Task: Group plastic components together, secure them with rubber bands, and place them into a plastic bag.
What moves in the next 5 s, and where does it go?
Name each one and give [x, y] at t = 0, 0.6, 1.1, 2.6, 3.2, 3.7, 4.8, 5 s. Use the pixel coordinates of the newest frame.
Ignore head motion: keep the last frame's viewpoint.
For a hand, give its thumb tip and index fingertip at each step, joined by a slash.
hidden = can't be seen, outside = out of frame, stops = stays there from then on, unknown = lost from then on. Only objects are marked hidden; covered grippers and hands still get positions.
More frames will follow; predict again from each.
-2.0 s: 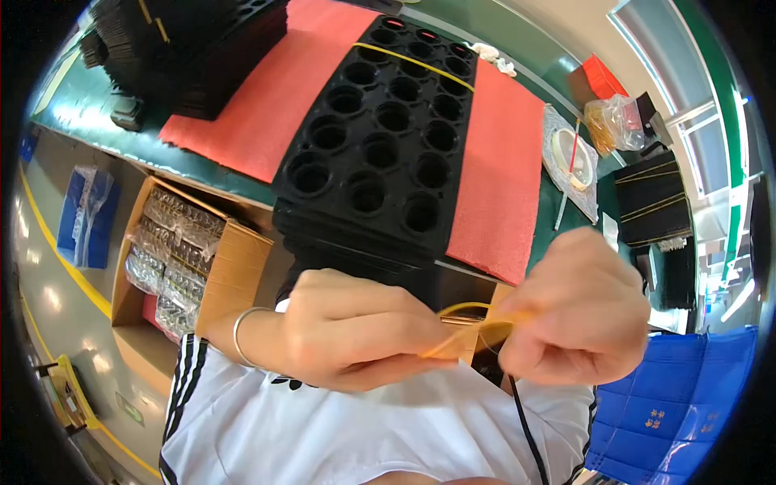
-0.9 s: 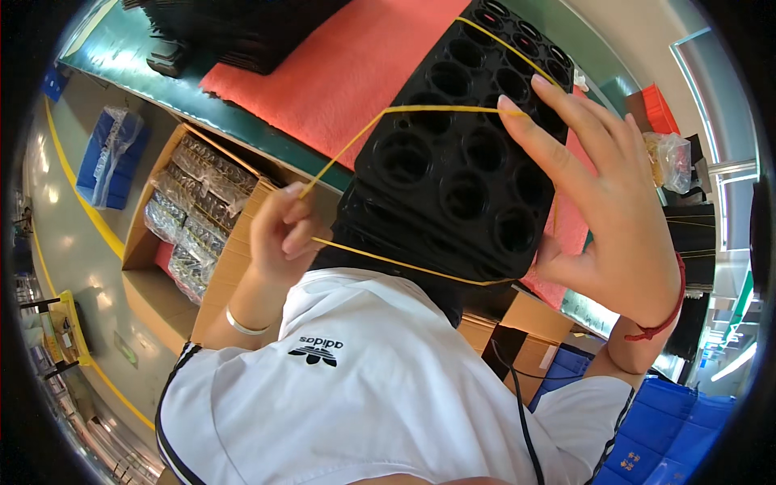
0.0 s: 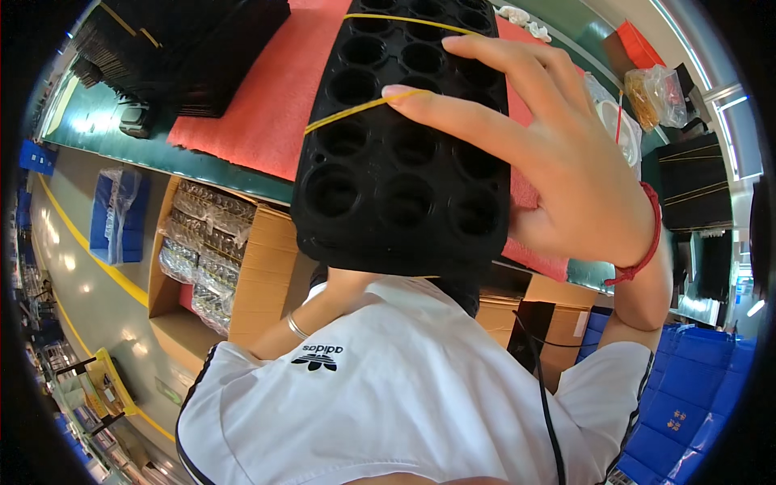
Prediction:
stack of black plastic trays: [406, 133] [379, 130] [383, 113] [507, 69] [498, 77] [512, 78] stops
yellow rubber band: [376, 104] [348, 97] [383, 127] [470, 42] [447, 54] [462, 56] [471, 66] [470, 68]
left hand: [388, 258]/[390, 235] [367, 251]/[363, 234] [347, 267]/[367, 227] [426, 40]/[443, 5] outside outside [440, 10]/outside [435, 5]/outside
right hand: [479, 167]/[420, 103] [496, 163]/[400, 104] outside/[426, 9] [616, 126]/[621, 65] [617, 115]/[571, 82] [619, 82]/[582, 64] [597, 51]/[566, 48] [627, 68]/[595, 52]

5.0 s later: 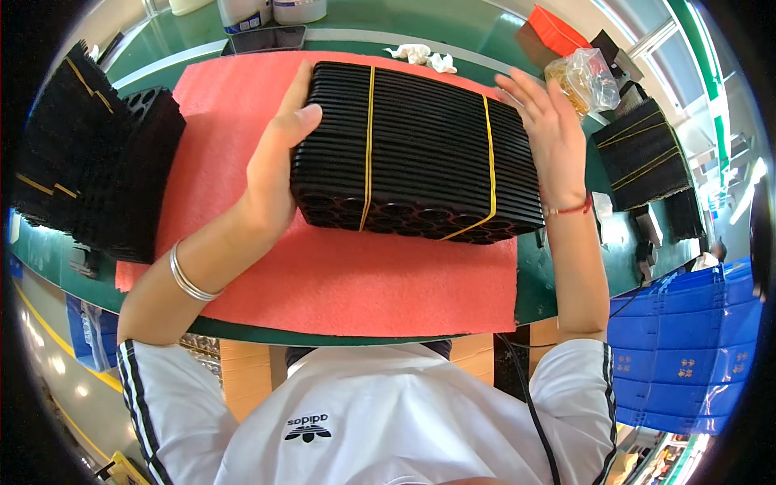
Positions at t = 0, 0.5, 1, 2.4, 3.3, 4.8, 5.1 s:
yellow rubber band: [369, 148] [369, 151] [369, 147] [370, 159] [341, 146] [361, 142] [361, 142]
yellow rubber band: hidden hidden hidden hidden hidden [592, 25] [411, 153]
yellow rubber band: hidden hidden hidden hidden hidden [593, 23] [418, 145]
left hand: [305, 106]/[316, 72] [304, 103]/[325, 76] [344, 141]/[348, 53] [350, 67]/[354, 17] [293, 80]/[330, 86] [298, 38]/[328, 32] [423, 191]/[445, 100]
right hand: [546, 86]/[507, 75] [558, 138]/[514, 115] [585, 176]/[531, 106] [508, 225]/[512, 96] [560, 72]/[550, 63] [594, 33]/[589, 32] [490, 157]/[482, 129]

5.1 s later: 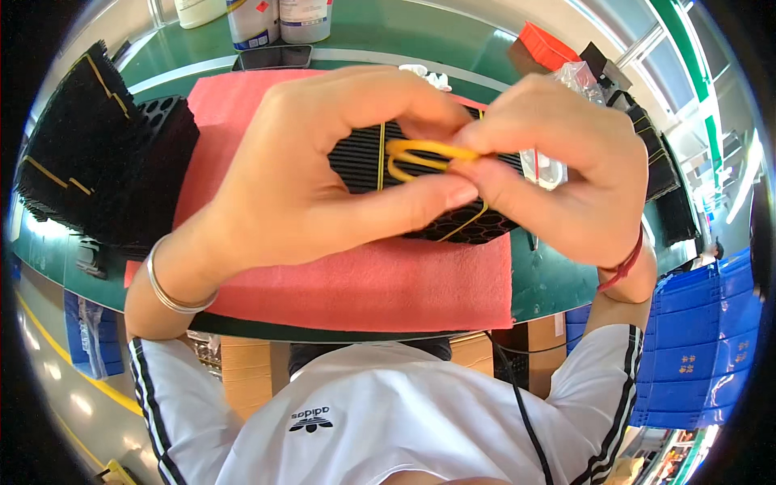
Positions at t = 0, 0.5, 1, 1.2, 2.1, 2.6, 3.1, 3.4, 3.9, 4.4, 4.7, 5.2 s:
yellow rubber band: [424, 155] [465, 177] [383, 184] [401, 179] [500, 212] [453, 221] [420, 217] [420, 207] [417, 213] stops
yellow rubber band: [430, 149] [490, 154] [610, 62] hidden hidden hidden hidden hidden hidden hidden hidden hidden
left hand: [435, 185]/[452, 114] [418, 181]/[420, 156] [395, 143]/[416, 127] [394, 150]/[417, 133] [437, 247]/[423, 230] [288, 103]/[265, 128] [309, 146]/[318, 142] [321, 141]/[331, 71] [302, 133]/[340, 78] [311, 105]/[335, 79] [311, 86]/[332, 89] [324, 88]/[335, 86]
right hand: [487, 160]/[480, 136] [538, 172]/[534, 148] [631, 65]/[630, 61] [598, 87]/[605, 89] [632, 230]/[604, 254] [605, 165]/[600, 182] [530, 188]/[524, 187] [519, 183]/[524, 117] [524, 178]/[500, 117] [522, 160]/[500, 115] [516, 151]/[498, 118] [514, 141]/[497, 122]

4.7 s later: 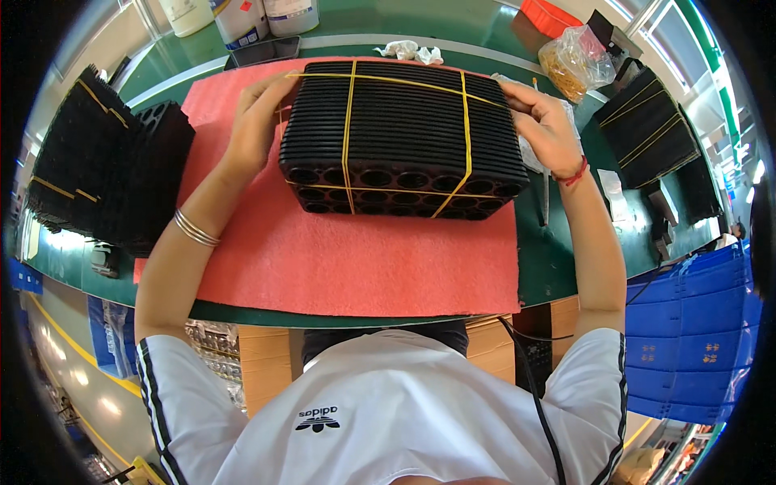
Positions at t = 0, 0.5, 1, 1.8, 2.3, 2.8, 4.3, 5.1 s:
left hand: [285, 77]/[310, 77] [299, 76]/[312, 73] [300, 61]/[317, 70] [324, 104]/[339, 93] [322, 113]/[334, 90] [285, 61]/[304, 42] [338, 159]/[334, 51] [311, 214]/[302, 68]
right hand: [510, 116]/[486, 83] [508, 107]/[488, 89] [505, 105]/[491, 91] [504, 111]/[489, 85] [503, 120]/[487, 87] [505, 119]/[492, 86] [538, 92]/[526, 69] [505, 224]/[509, 81]

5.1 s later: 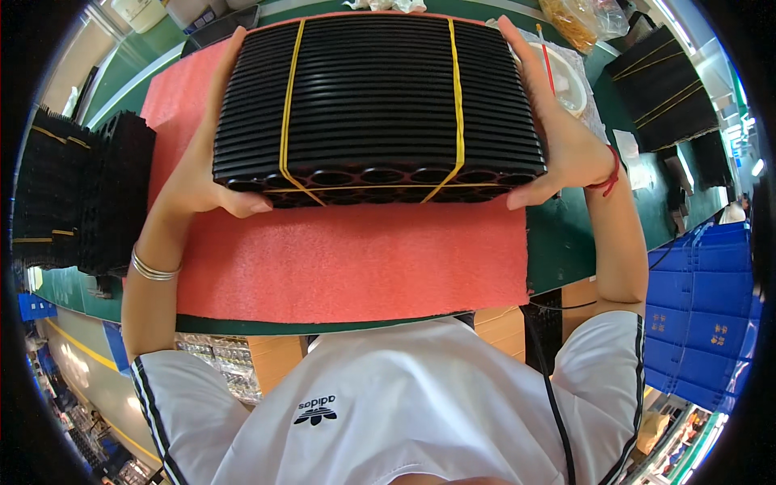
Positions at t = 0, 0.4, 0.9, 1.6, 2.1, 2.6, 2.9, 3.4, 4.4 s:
yellow rubber band: [287, 109] [306, 119] [302, 118] [293, 115] [293, 115] [293, 115] [293, 115] [293, 115] [310, 115]
yellow rubber band: [376, 187] [374, 190] [366, 184] [389, 191] [400, 215] [417, 212] [411, 210] [356, 199] [362, 199]
left hand: [274, 211]/[241, 44] [259, 217]/[244, 84] [276, 213]/[256, 68] [306, 205]/[318, 196] [306, 234]/[331, 227] [301, 221]/[316, 208] [302, 221]/[316, 206] [223, 194]/[210, 197] [237, 197]/[227, 179]
right hand: [508, 202]/[506, 25] [518, 206]/[510, 32] [503, 196]/[518, 23] [483, 215]/[474, 195] [492, 234]/[478, 200] [526, 232]/[512, 201] [514, 222]/[508, 203] [527, 204]/[526, 212] [545, 185]/[548, 152]

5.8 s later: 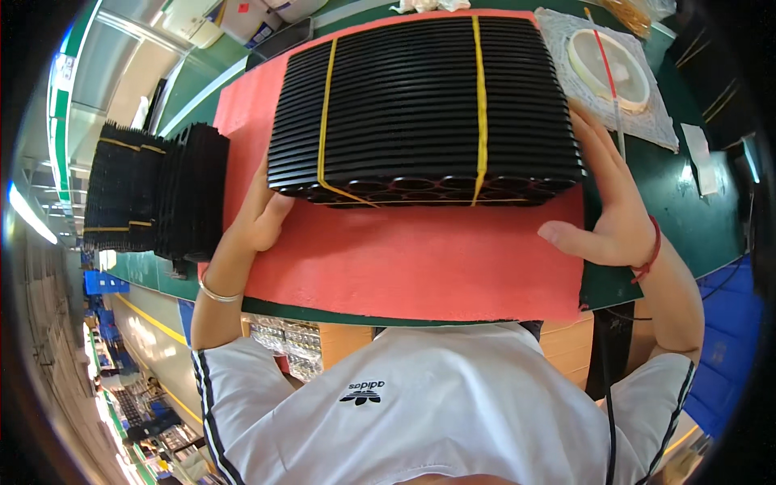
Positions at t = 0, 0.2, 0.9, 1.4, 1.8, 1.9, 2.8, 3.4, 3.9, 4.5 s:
stack of black plastic trays: [415, 112] [415, 109] [416, 119] [422, 101] [419, 102] [425, 98] [432, 104] [433, 102] [455, 100] [439, 106]
yellow rubber band: [325, 121] [322, 117] [268, 126] [317, 114] [324, 107] [326, 96] [390, 102] [400, 96] [432, 83] [415, 104]
yellow rubber band: [418, 202] [421, 199] [413, 246] [421, 104] [403, 45] [412, 39] [430, 68] [427, 67] [451, 51] [436, 58]
left hand: [295, 198]/[296, 140] [326, 223]/[328, 154] [293, 221]/[317, 132] [225, 124]/[305, 86] [250, 120]/[316, 120] [241, 123]/[301, 121] [278, 74]/[344, 61] [278, 82]/[341, 69] [224, 91]/[316, 40] [340, 208]/[347, 88]
right hand: [551, 227]/[558, 101] [532, 216]/[555, 77] [557, 262]/[583, 34] [609, 116]/[540, 106] [593, 132]/[536, 124] [584, 143]/[536, 134] [673, 103]/[596, 50] [601, 54]/[517, 41] [654, 43]/[554, 12] [556, 230]/[548, 167]

